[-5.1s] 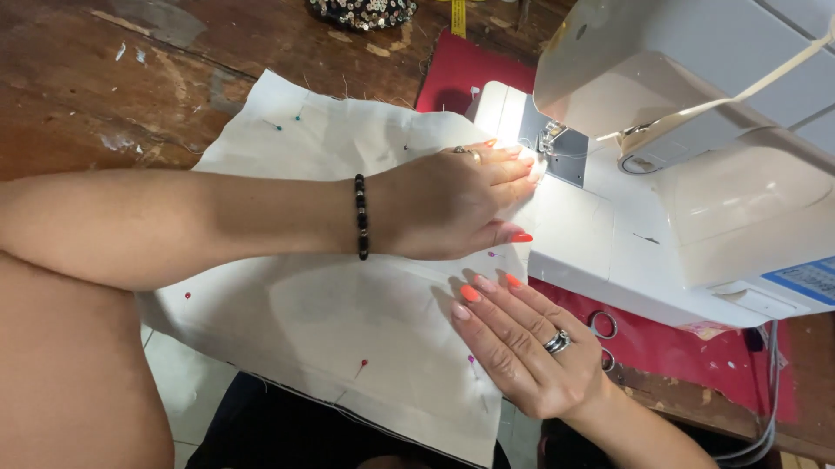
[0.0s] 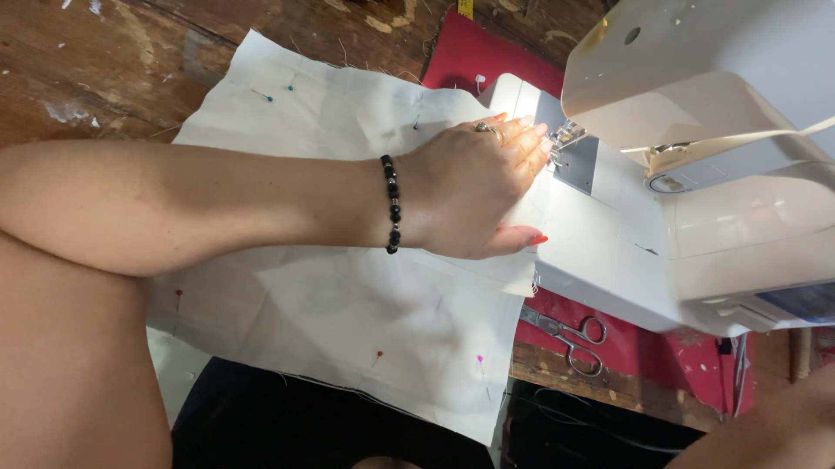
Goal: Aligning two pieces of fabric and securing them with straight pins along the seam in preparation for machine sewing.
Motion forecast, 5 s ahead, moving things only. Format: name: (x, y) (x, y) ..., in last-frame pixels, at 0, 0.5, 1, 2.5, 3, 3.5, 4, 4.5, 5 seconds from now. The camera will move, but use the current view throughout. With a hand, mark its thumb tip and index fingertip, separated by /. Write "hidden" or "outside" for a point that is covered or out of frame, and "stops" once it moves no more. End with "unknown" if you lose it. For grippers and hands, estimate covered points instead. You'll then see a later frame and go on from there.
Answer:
pinned white fabric: (352, 248) (352, 250) (355, 244) (369, 221) (373, 213) (379, 202) (380, 204) (376, 201) (375, 197)
left hand: (540, 241)/(536, 155) (537, 235)/(532, 165) (537, 231)/(541, 147) (544, 204)/(546, 123) (549, 195)/(549, 112) (553, 186)/(552, 110) (531, 181)/(499, 198) (507, 256)/(540, 229) (494, 226)/(540, 217)
right hand: (813, 376)/(811, 357) (505, 303)/(490, 290) (490, 297)/(482, 302) (505, 286)/(500, 282) (505, 289)/(506, 281) (505, 280)/(512, 276) (503, 268)/(520, 277) (504, 285)/(512, 288) unknown

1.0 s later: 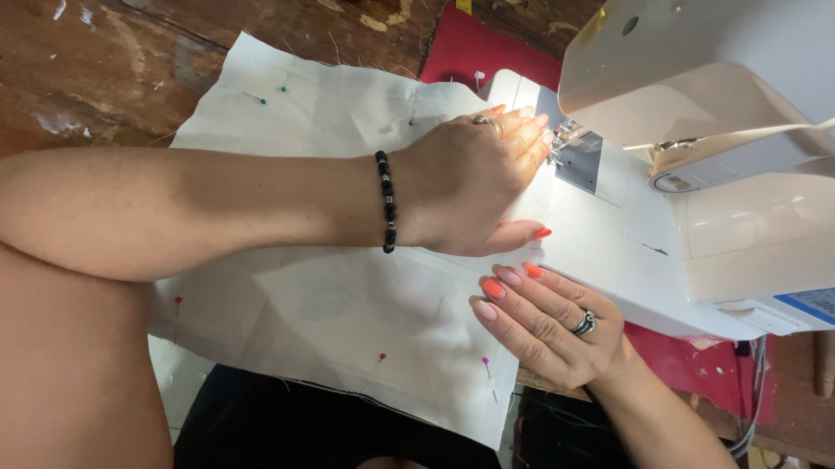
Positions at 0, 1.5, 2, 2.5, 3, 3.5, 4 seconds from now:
pinned white fabric: (352, 248) (366, 223) (370, 215) (377, 204) (376, 206) (371, 203) (371, 199)
left hand: (540, 231)/(543, 144) (548, 203)/(548, 119) (553, 193)/(552, 107) (556, 184)/(555, 105) (533, 180)/(500, 197) (507, 259)/(542, 230) (494, 227)/(542, 217)
right hand: (490, 301)/(482, 306) (505, 289)/(500, 286) (506, 292)/(506, 284) (506, 283)/(513, 279) (504, 271)/(520, 281) (504, 288)/(512, 292) unknown

